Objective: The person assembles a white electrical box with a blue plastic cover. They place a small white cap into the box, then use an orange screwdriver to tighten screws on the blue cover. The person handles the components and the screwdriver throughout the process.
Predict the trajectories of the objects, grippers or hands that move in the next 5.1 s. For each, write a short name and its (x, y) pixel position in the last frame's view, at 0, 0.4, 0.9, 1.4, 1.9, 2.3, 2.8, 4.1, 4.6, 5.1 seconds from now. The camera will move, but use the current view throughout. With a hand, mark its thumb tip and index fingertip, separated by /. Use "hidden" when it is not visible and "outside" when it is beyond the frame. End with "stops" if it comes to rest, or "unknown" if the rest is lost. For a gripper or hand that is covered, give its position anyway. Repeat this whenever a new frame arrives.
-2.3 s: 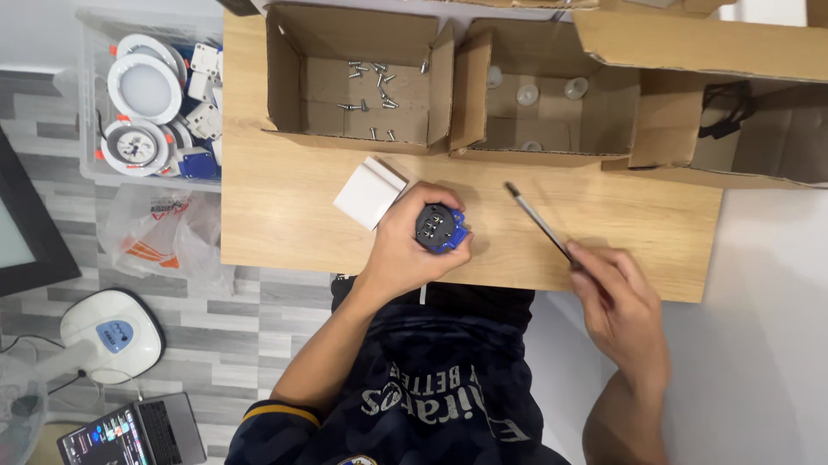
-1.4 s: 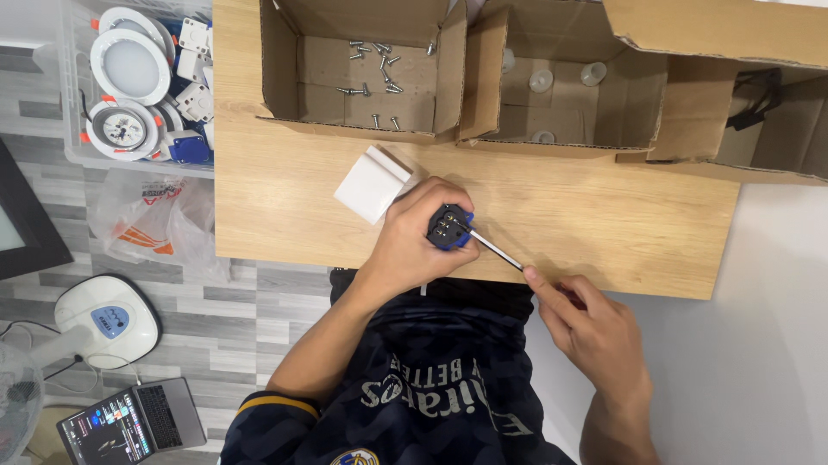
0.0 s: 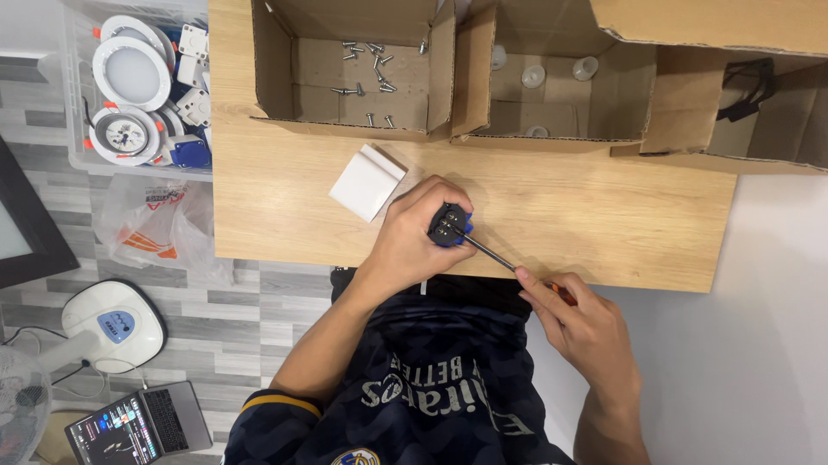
blue socket cover with black terminal back: (450, 225) (451, 228) (452, 226) (450, 225) (450, 223) (450, 223) (450, 226) (464, 198) (467, 202) (477, 208)
orange-handled screwdriver: (524, 275) (515, 284) (515, 282) (516, 282) (522, 277) (521, 279) (512, 286) (557, 225) (535, 214) (532, 212)
left hand: (468, 237)/(465, 213) (470, 233)/(468, 216) (476, 231)/(474, 215) (467, 227)/(468, 210) (471, 231)/(468, 210) (467, 227)/(467, 210) (467, 228)/(468, 215) (475, 217)/(452, 171) (474, 214)/(454, 186) (456, 208)/(495, 216)
right hand: (526, 292)/(519, 271) (522, 315)/(512, 278) (525, 312)/(512, 271) (527, 305)/(514, 276) (533, 298)/(521, 273) (533, 299)/(519, 274) (529, 317)/(512, 279) (559, 235)/(568, 220) (533, 224)/(542, 206) (481, 246)/(511, 185)

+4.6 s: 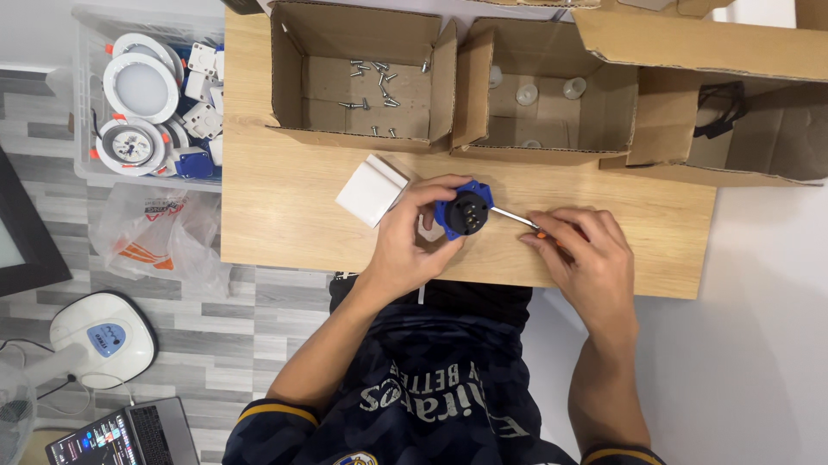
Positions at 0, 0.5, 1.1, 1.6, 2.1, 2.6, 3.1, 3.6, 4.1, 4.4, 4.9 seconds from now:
blue socket cover with black terminal back: (464, 211) (474, 215) (482, 219) (483, 223) (483, 227) (481, 230) stops
left hand: (471, 221)/(452, 195) (453, 216)/(490, 223) (452, 228)/(486, 208) (490, 251)/(490, 196) (494, 248)/(487, 192) (502, 192)/(502, 182) (512, 182)/(510, 178) (513, 194)/(515, 185) (507, 207)/(511, 194) (503, 208)/(506, 194) (505, 215)/(506, 206)
right hand: (526, 233)/(534, 216) (478, 252)/(505, 195) (472, 248)/(503, 184) (473, 254)/(505, 191) (473, 261)/(499, 202) (471, 266)/(507, 195) (474, 275)/(515, 189) (474, 273)/(514, 191) (473, 271)/(510, 190) (474, 268)/(508, 193) (475, 268)/(505, 195)

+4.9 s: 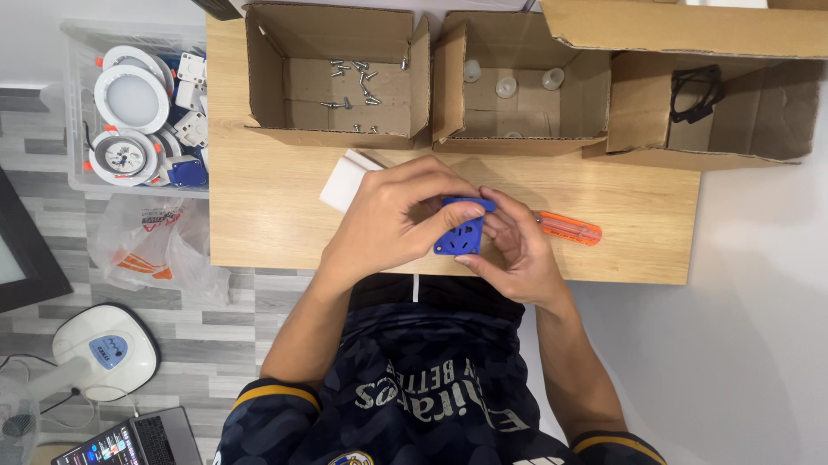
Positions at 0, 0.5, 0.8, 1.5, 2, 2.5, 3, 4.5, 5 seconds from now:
blue socket cover with black terminal back: (462, 229) (465, 229) (461, 235) (462, 236) (460, 234) (445, 243) (452, 239) (459, 230) (443, 232)
left hand: (481, 206)/(484, 197) (481, 260)/(471, 219) (468, 268)/(464, 225) (463, 271)/(453, 206) (455, 263)/(453, 206) (447, 243)/(458, 240) (441, 237)/(450, 197) (441, 249)/(445, 227) (451, 260)/(444, 206)
right hand: (462, 263)/(487, 188) (460, 265)/(488, 184) (460, 265)/(487, 181) (461, 273)/(487, 189) (452, 267)/(473, 197) (455, 260)/(462, 216) (460, 265)/(472, 207) stops

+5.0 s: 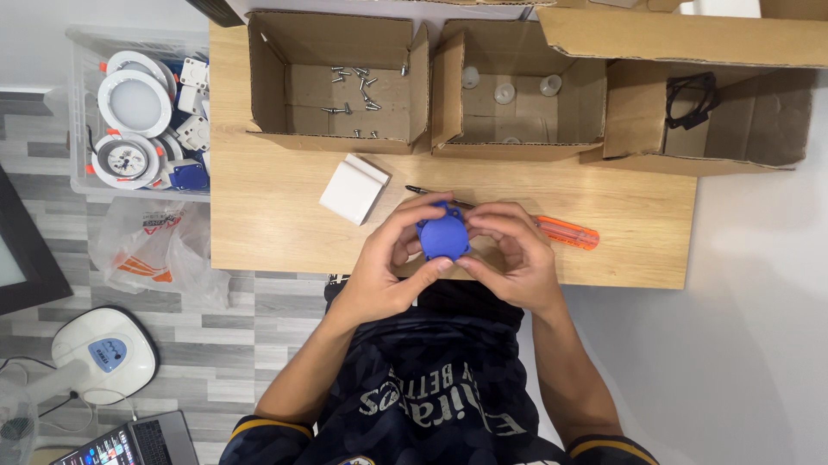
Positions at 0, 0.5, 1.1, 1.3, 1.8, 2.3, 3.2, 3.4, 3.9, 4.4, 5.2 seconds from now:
blue socket cover with black terminal back: (442, 235) (441, 235) (398, 187) (373, 155) outside outside outside stops
white electrical box: (353, 189) (353, 189) (353, 189) (353, 189) (353, 189) (353, 189) (355, 189) (372, 197) (443, 224) (434, 225) (430, 221)
left hand: (451, 264)/(444, 209) (461, 265)/(448, 200) (434, 226)/(416, 125) (436, 188)/(405, 98) outside outside (380, 225)/(340, 172) (381, 227)/(354, 183) (439, 270)/(421, 207) (420, 249)/(410, 184) (421, 267)/(405, 196)
right hand: (457, 260)/(470, 215) (458, 258)/(469, 220) (454, 263)/(462, 220) (452, 266)/(458, 224) (452, 265)/(451, 234) (451, 266)/(449, 238) (445, 264)/(444, 242) (444, 261)/(443, 237) (433, 247)/(475, 187) (427, 252)/(446, 210) (438, 248)/(465, 177)

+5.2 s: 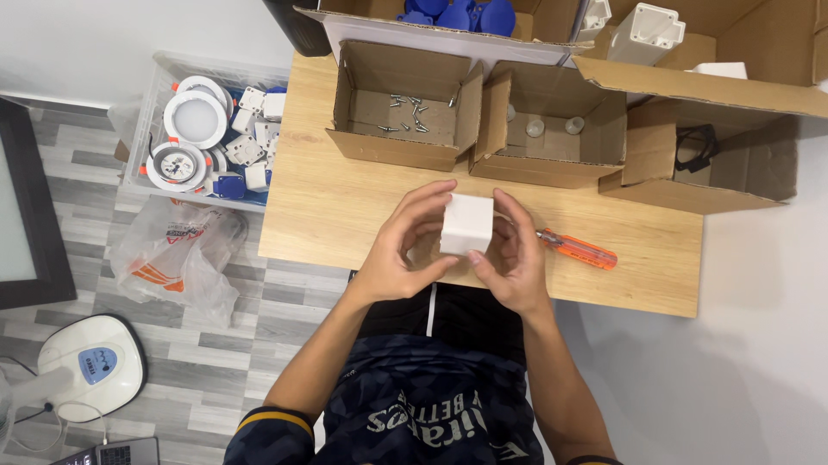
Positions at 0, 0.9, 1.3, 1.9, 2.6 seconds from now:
left hand: (459, 260)/(454, 194) (453, 263)/(430, 219) (461, 264)/(438, 249) (439, 251)/(438, 241) (460, 267)/(434, 231)
right hand: (470, 254)/(499, 192) (462, 261)/(489, 194) (456, 283)/(478, 197) (475, 256)/(480, 203) (458, 262)/(471, 202)

